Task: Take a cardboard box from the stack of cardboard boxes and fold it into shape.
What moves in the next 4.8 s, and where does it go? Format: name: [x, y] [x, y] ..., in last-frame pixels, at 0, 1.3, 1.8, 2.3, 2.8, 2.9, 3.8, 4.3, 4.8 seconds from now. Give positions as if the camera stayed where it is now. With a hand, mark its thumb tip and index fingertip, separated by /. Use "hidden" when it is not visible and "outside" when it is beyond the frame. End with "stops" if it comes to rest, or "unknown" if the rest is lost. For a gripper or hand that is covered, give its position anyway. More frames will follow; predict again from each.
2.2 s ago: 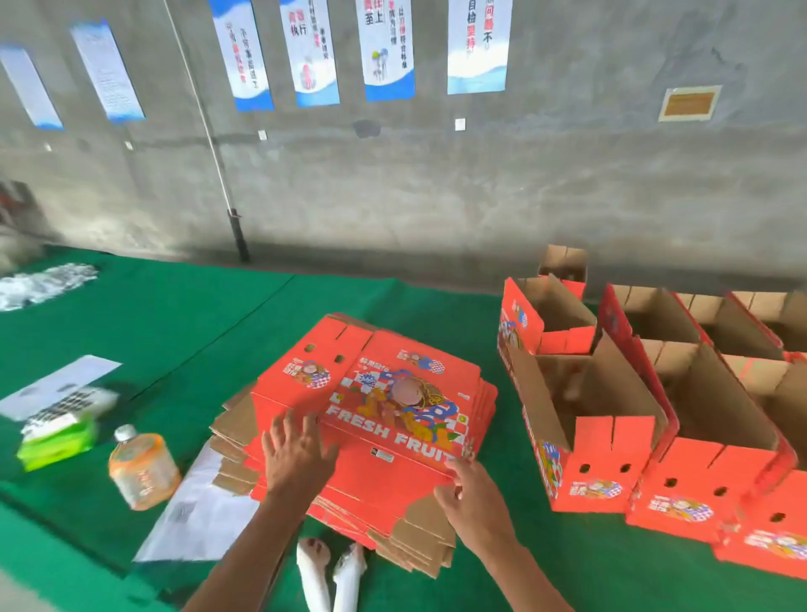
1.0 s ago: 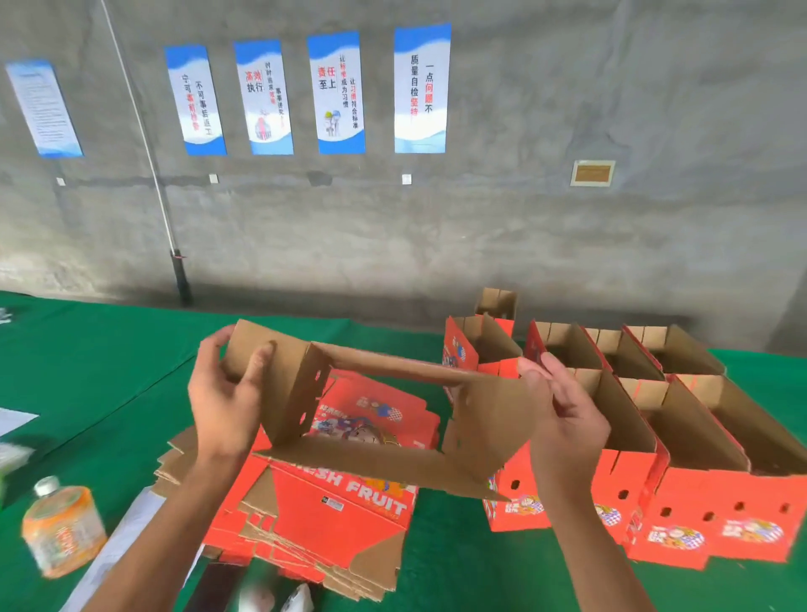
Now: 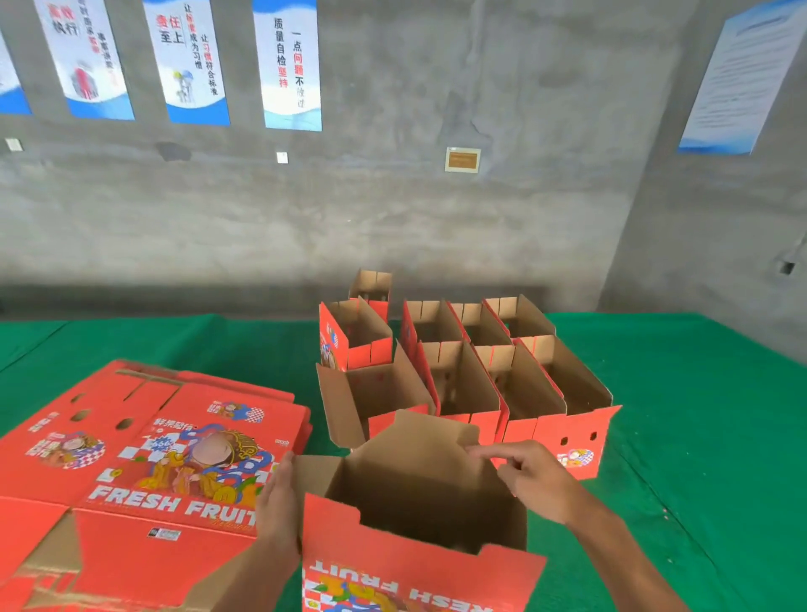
red cardboard fruit box: [416, 524] [420, 555] [420, 567] [415, 563] [412, 563] [411, 566] [561, 531] [532, 533] [508, 534]
left hand: [298, 460]/[302, 462] [353, 499]/[356, 442] [398, 492]/[359, 448] [374, 461]/[336, 461] [369, 464]/[334, 464] [364, 466]/[331, 470] [491, 481]/[474, 524] unknown
right hand: [505, 465]/[466, 453] [439, 508]/[435, 477] [438, 501]/[450, 473] [506, 532]/[492, 563] [504, 594]/[489, 584] [493, 584]/[485, 599] [557, 532]/[528, 480] unknown

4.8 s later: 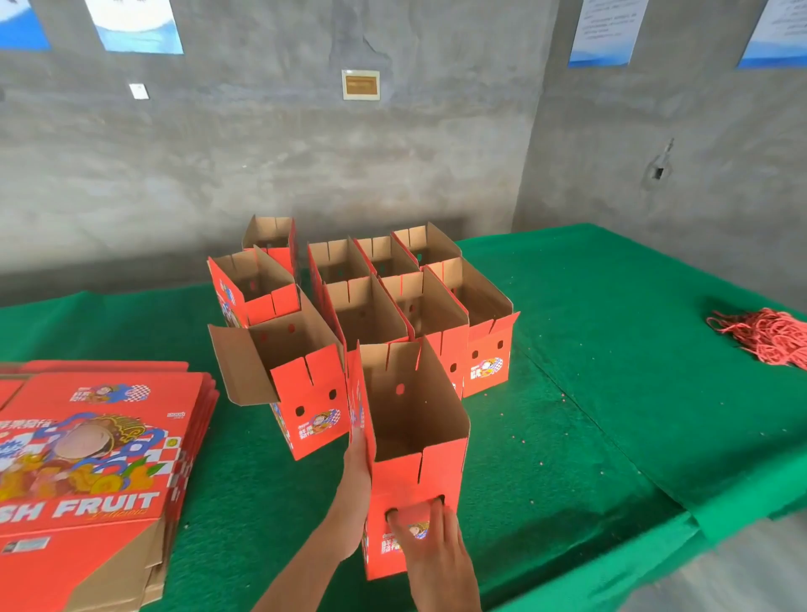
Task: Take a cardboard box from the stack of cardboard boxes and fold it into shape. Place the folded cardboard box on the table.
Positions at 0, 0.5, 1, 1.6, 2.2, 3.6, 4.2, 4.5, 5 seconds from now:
red cardboard fruit box: [409, 448] [409, 412] [400, 374] [374, 374] [361, 339] [363, 345] stops
red cardboard fruit box: [86, 473] [86, 473] [86, 473] [86, 473] [86, 473] outside [20, 399] [288, 462] [373, 538]
left hand: [359, 423]/[380, 429] [384, 411]/[367, 400] [369, 373]/[377, 377] [331, 386]/[333, 400] [336, 364]/[339, 387] outside outside [11, 487]/outside [139, 532]/[165, 494]
right hand: [430, 555]/[402, 545] [425, 528]/[406, 496] [402, 462]/[388, 440] [365, 464]/[361, 441] [355, 411]/[350, 395] [57, 502]/[71, 416] [329, 267]/[320, 251] [482, 335]/[473, 333] [472, 434]/[460, 434]

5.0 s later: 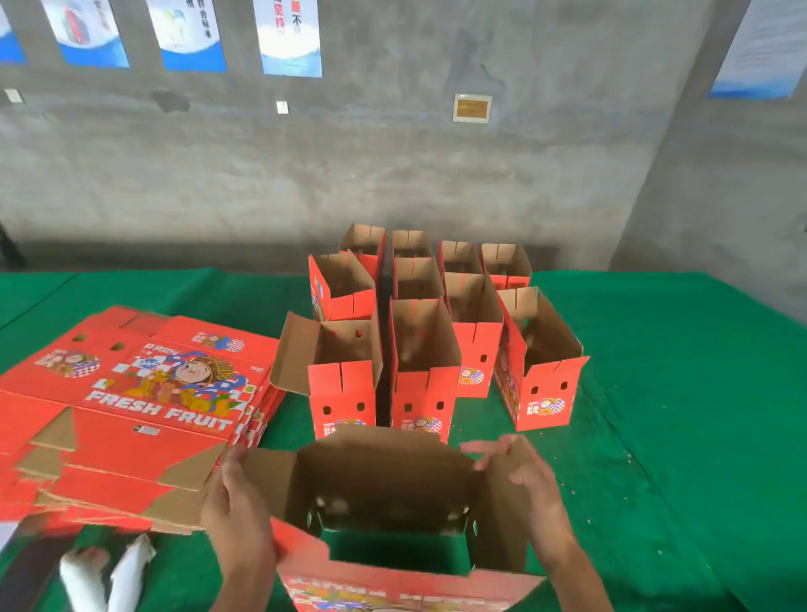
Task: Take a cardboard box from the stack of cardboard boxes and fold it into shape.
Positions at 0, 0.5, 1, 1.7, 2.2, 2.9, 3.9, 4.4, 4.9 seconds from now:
red cardboard fruit box: [397, 524] [393, 514] [402, 515] [406, 514] [408, 523] [395, 521] [391, 507] [539, 476] [514, 451]
left hand: [225, 463]/[247, 440] [332, 452]/[278, 395] [344, 471]/[369, 434] [364, 471]/[375, 467] [382, 469]/[381, 437] [367, 432]/[339, 413] [342, 430]/[321, 422] [457, 440]/[470, 477] [487, 433]/[496, 462]
right hand: [508, 462]/[497, 459] [490, 429]/[485, 426] [485, 428]/[466, 409] [454, 475]/[442, 439] [432, 488]/[444, 443] [485, 488]/[477, 540] [475, 486]/[476, 508] [517, 476]/[505, 455] [499, 530]/[491, 494]

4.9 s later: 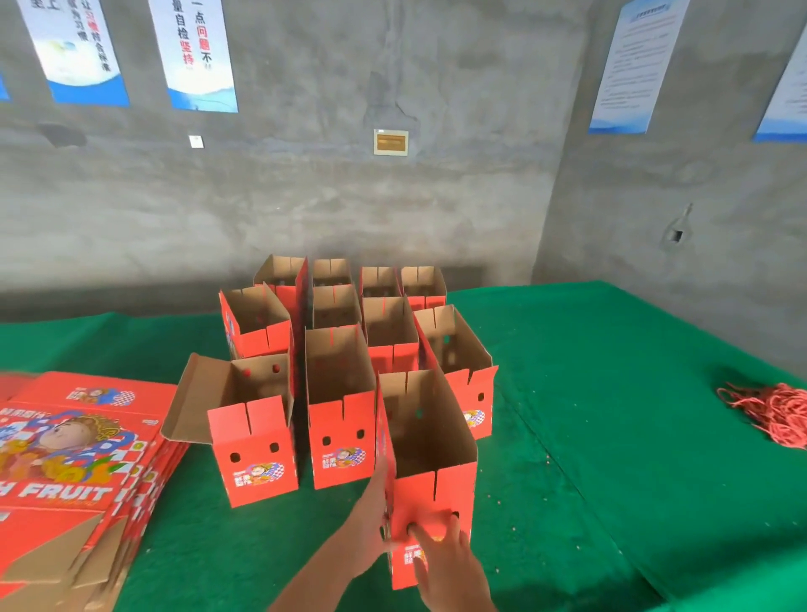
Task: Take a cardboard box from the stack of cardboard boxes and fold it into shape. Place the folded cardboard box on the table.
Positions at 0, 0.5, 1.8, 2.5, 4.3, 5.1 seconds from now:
red cardboard fruit box: [426, 469] [414, 407] [377, 397] stops
red cardboard fruit box: [61, 464] [61, 464] [61, 464] [24, 470] [343, 499] [318, 543]
left hand: [394, 455]/[406, 483] [395, 413]/[391, 423] outside outside [147, 465]/[161, 456] [224, 494]/[186, 443]
right hand: [416, 555]/[408, 519] [402, 494]/[397, 466] [82, 529]/[99, 493] [52, 521]/[98, 488] [399, 453]/[395, 440] [405, 422]/[400, 444]

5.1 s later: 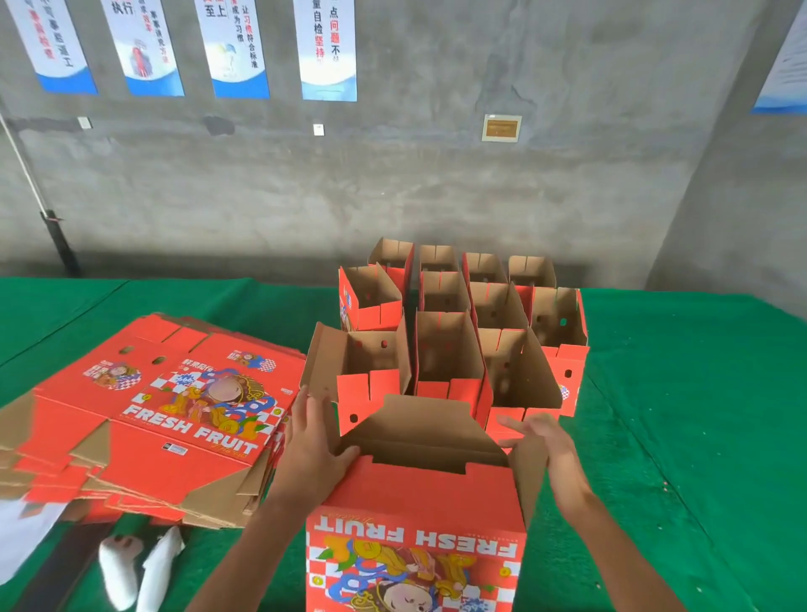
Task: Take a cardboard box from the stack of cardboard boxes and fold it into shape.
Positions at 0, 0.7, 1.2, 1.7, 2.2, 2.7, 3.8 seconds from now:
red cardboard fruit box: [420, 511] [421, 529] [426, 526] [421, 524] [418, 556] [419, 558] [436, 527]
left hand: [358, 447]/[331, 396] [370, 440]/[380, 420] [384, 478]/[383, 413] [379, 439]/[359, 443] [382, 433]/[397, 449] [406, 459]/[378, 438] [405, 417]/[368, 440]
right hand: [529, 416]/[521, 436] [478, 435]/[476, 463] [482, 435]/[473, 462] [478, 470]/[471, 440] [466, 464]/[454, 456] [474, 445]/[472, 463] [522, 472]/[521, 508]

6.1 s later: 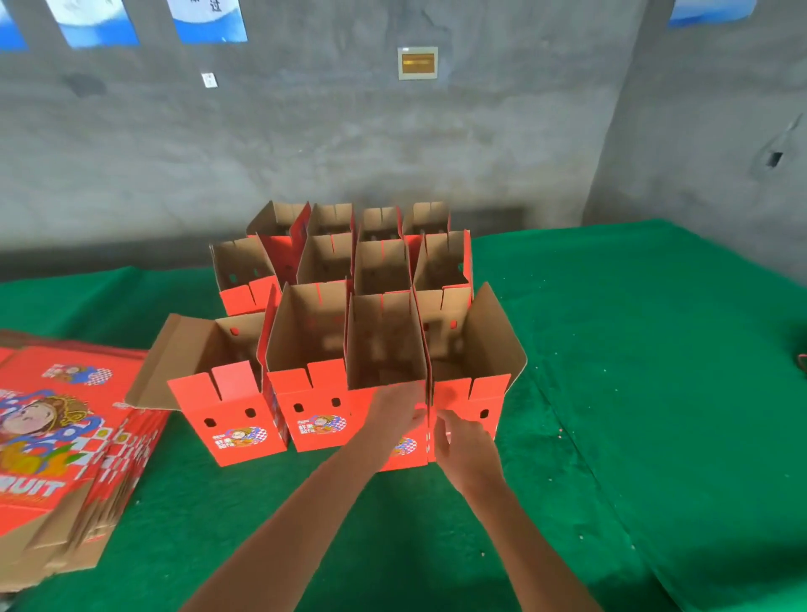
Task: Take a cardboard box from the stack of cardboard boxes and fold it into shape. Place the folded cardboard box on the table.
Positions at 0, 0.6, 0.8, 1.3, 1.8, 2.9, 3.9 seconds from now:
red cardboard fruit box: [387, 372] [406, 385] stops
red cardboard fruit box: [50, 435] [50, 435] [50, 435] [46, 434] [9, 385] [249, 400] [315, 490]
left hand: [415, 396]/[422, 394] outside outside outside outside outside outside/[78, 417]
right hand: [443, 421]/[439, 421] [58, 467]/[66, 437] outside/[19, 473] outside/[26, 457] outside [245, 348]/[143, 361] [401, 407]/[409, 390]

